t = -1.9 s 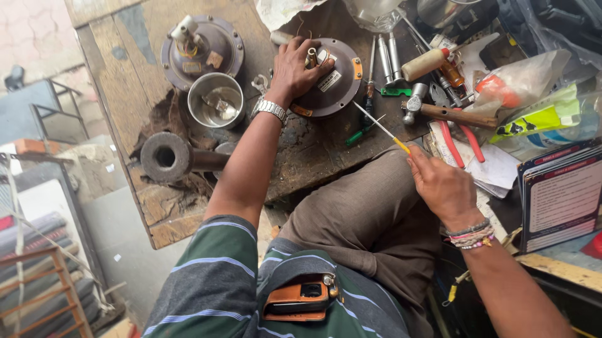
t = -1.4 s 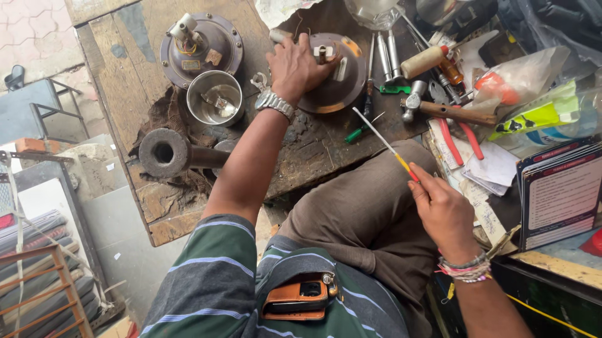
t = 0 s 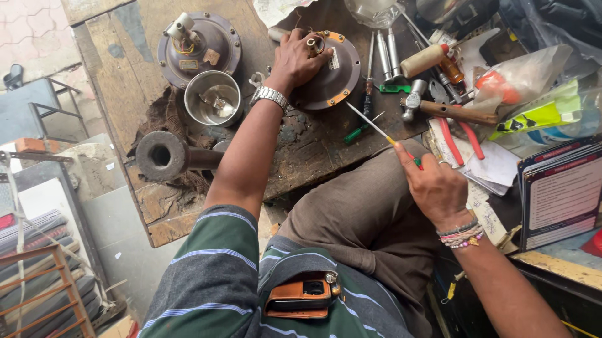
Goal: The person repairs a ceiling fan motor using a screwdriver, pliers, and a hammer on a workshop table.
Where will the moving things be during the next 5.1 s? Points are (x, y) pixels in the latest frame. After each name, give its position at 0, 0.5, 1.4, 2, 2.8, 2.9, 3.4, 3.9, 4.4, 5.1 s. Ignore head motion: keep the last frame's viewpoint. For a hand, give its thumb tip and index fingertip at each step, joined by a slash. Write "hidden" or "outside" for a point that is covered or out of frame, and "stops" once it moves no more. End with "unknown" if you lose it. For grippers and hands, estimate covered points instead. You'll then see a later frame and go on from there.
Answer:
long screwdriver with red, yellow and green handle: (402, 150) (388, 160) (398, 178) (385, 171) (388, 172) (389, 168) (391, 165) (376, 171) (380, 183) (368, 174)
left hand: (330, 53)/(321, 37) (332, 54)/(321, 38) (340, 54)/(320, 18) (336, 54)/(319, 37) stops
right hand: (402, 166)/(403, 145) (388, 179)/(390, 158) (402, 197)/(404, 179) (387, 190)/(390, 171) (389, 187)/(391, 169) (391, 186)/(393, 168) (394, 183)/(391, 160) (384, 182)/(386, 161) (385, 203)/(385, 182) (367, 195)/(370, 173)

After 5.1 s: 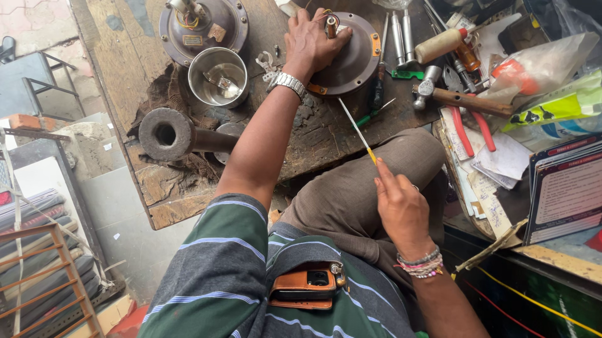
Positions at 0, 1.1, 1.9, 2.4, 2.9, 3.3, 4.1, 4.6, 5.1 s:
round purple-grey fan motor with orange tabs: (340, 54) (338, 51) (337, 52) (335, 52) (343, 63) (342, 64) (341, 64) (338, 70) (331, 65)
long screwdriver with red, yellow and green handle: (375, 161) (391, 160) (383, 162) (380, 161) (395, 166) (383, 172) (378, 187) (431, 186) (408, 189)
left hand: (348, 33)/(327, 16) (351, 35)/(341, 5) (348, 34)/(340, 11) (348, 32)/(337, 8) (357, 46)/(350, 20) (355, 45)/(345, 25) (355, 48)/(346, 26) (332, 95)/(305, 56) (372, 130)/(374, 118)
right hand: (374, 183)/(378, 160) (390, 177)/(392, 156) (384, 172)/(384, 152) (384, 170)/(386, 148) (396, 185)/(398, 164) (391, 186)/(382, 167) (379, 204)/(385, 180) (418, 209)/(422, 197) (408, 201)/(404, 192)

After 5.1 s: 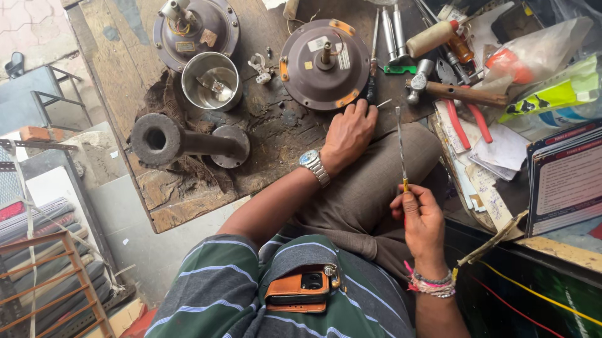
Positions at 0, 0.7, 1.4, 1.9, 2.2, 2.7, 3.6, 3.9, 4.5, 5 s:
long screwdriver with red, yellow and green handle: (405, 183) (445, 111) (437, 81) (433, 84) (431, 83) (436, 63) (445, 99) (439, 117) (461, 86) (440, 99)
small green-handled screwdriver: (371, 110) (274, 106) (265, 103) (264, 97) (266, 93) (267, 87) (276, 72) (278, 75) (276, 77) (276, 93)
left hand: (368, 124)/(369, 113) (277, 116)/(275, 100) (267, 105)/(268, 96) (264, 93)/(268, 94) (269, 88)/(272, 90) (277, 82)/(279, 82) (278, 72)/(283, 56) (282, 75)/(287, 61) (285, 74)/(290, 69) (285, 94)/(285, 92)
right hand: (405, 195)/(401, 186) (432, 108)/(432, 99) (421, 75)/(421, 70) (415, 79)/(413, 76) (411, 78)/(413, 76) (403, 58)/(403, 52) (410, 96)/(412, 91) (410, 109)/(411, 101) (413, 87)/(414, 79) (414, 91)/(410, 84)

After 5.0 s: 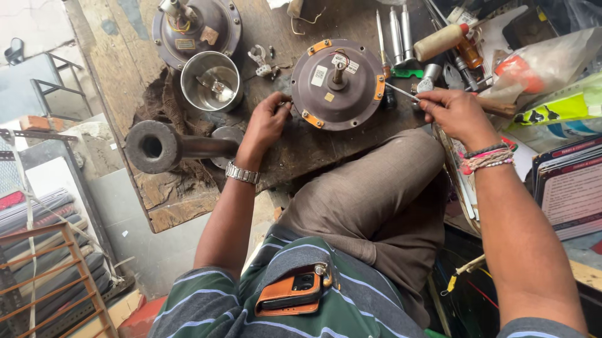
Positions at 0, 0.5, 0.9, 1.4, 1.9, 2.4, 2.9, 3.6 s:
long screwdriver with red, yellow and green handle: (451, 115) (451, 114) (456, 104) (456, 119) (473, 105) (471, 100) (449, 69) (378, 161)
small green-handled screwdriver: (280, 104) (277, 117) (273, 103) (279, 93) (277, 94) (282, 87) (288, 78) (355, 144)
left hand: (289, 105)/(290, 102) (286, 115)/(288, 107) (282, 102)/(284, 99) (282, 92)/(292, 86) (280, 88)/(290, 86) (284, 86)/(285, 87) (300, 64)/(301, 69) (357, 122)/(364, 118)
right hand: (423, 105)/(420, 97) (423, 104)/(419, 94) (423, 97)/(418, 90) (421, 112)/(417, 101) (426, 98)/(415, 92) (417, 100)/(410, 94) (405, 79)/(409, 82) (354, 155)/(359, 145)

